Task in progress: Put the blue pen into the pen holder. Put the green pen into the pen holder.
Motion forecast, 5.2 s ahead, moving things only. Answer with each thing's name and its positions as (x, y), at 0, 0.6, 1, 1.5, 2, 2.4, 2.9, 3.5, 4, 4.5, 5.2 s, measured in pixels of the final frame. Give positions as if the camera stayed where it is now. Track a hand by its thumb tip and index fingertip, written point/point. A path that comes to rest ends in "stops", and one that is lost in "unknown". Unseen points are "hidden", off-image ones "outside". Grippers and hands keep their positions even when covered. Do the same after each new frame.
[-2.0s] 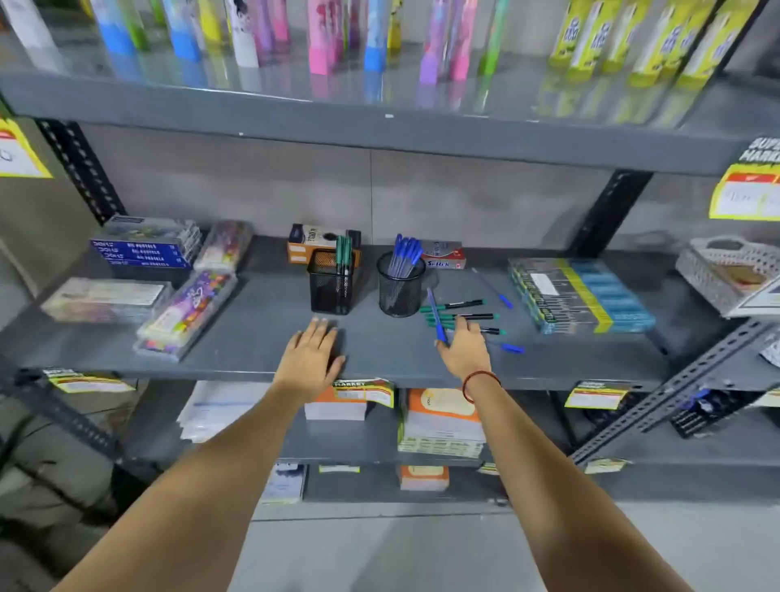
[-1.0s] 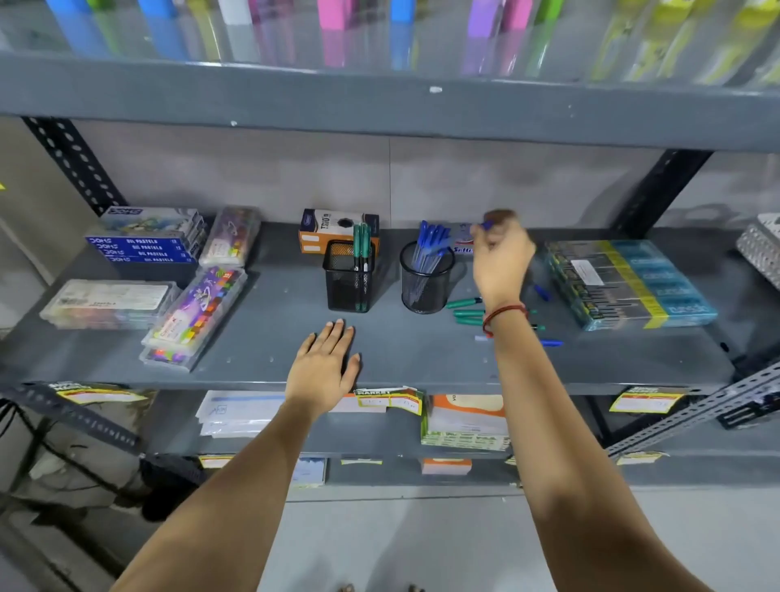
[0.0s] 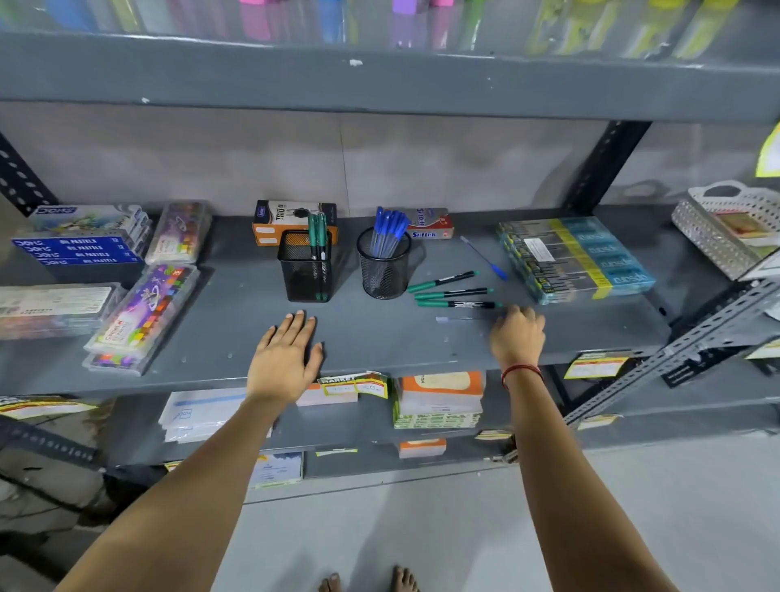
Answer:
blue ballpoint pen: (473, 320) (458, 297) (406, 230) hidden hidden hidden hidden hidden hidden hidden hidden
blue ballpoint pen: (484, 258) (484, 258) (484, 258) (479, 256) (476, 255) (448, 195) (399, 235) hidden hidden hidden hidden
green-capped pen: (461, 304) (461, 304) (461, 304) (461, 304) (461, 304) (461, 304) (461, 304) (464, 302) (428, 313) (344, 192) hidden
right hand: (507, 321)/(511, 315) (480, 261)/(487, 261) (421, 199)/(427, 194) (458, 231)/(465, 233) (499, 275)/(501, 272) (474, 189)/(478, 190) (409, 213)/(414, 219) (438, 307)/(436, 295) (413, 306)/(416, 302) (364, 173)/(369, 151) (364, 248)/(363, 240)

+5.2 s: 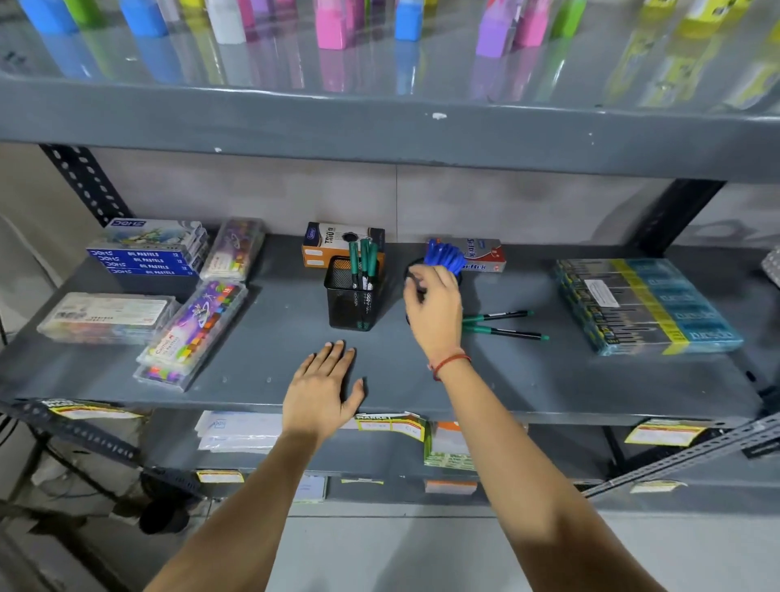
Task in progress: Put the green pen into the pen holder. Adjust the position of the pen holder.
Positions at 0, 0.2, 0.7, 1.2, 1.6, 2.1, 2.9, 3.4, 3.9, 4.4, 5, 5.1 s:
green-capped pen: (503, 332) (503, 332) (491, 355) (458, 296) (390, 216) (372, 261) hidden hidden hidden hidden hidden hidden
green-capped pen: (496, 316) (496, 316) (496, 316) (496, 316) (496, 316) (496, 316) (500, 347) (432, 336) (364, 241) (364, 273) hidden hidden
left hand: (359, 378)/(348, 356) (359, 379)/(347, 355) (361, 379)/(348, 354) (360, 379)/(347, 357) (358, 381)/(347, 360) (358, 380)/(347, 359) (360, 379)/(348, 356) (359, 380)/(347, 357) (360, 378)/(348, 357) (361, 378)/(349, 354) (382, 296)/(324, 272) (380, 297)/(337, 281)
right hand: (413, 282)/(412, 273) (457, 297)/(462, 288) (477, 342)/(482, 336) (430, 266)/(446, 213) (389, 216)/(402, 183) (371, 255)/(375, 238) (473, 342)/(469, 328) (410, 307)/(412, 284) (372, 233)/(376, 207) (369, 262)/(384, 224) (405, 298)/(457, 269) (407, 297)/(456, 268)

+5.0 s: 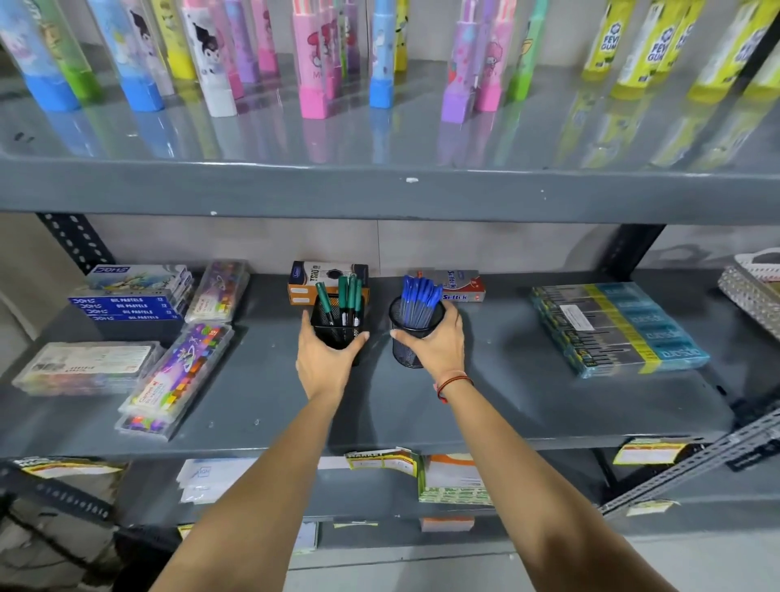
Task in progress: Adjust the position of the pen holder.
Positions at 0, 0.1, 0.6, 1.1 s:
square black mesh pen holder: (336, 330) (337, 330) (337, 369) (338, 380)
round black mesh pen holder: (414, 333) (415, 332) (429, 369) (430, 384)
left hand: (368, 331)/(310, 310) (366, 332)/(323, 318) (363, 367)/(323, 355) (370, 384)/(331, 374)
right hand: (391, 332)/(439, 301) (393, 330)/(437, 300) (406, 365)/(451, 329) (402, 381)/(454, 343)

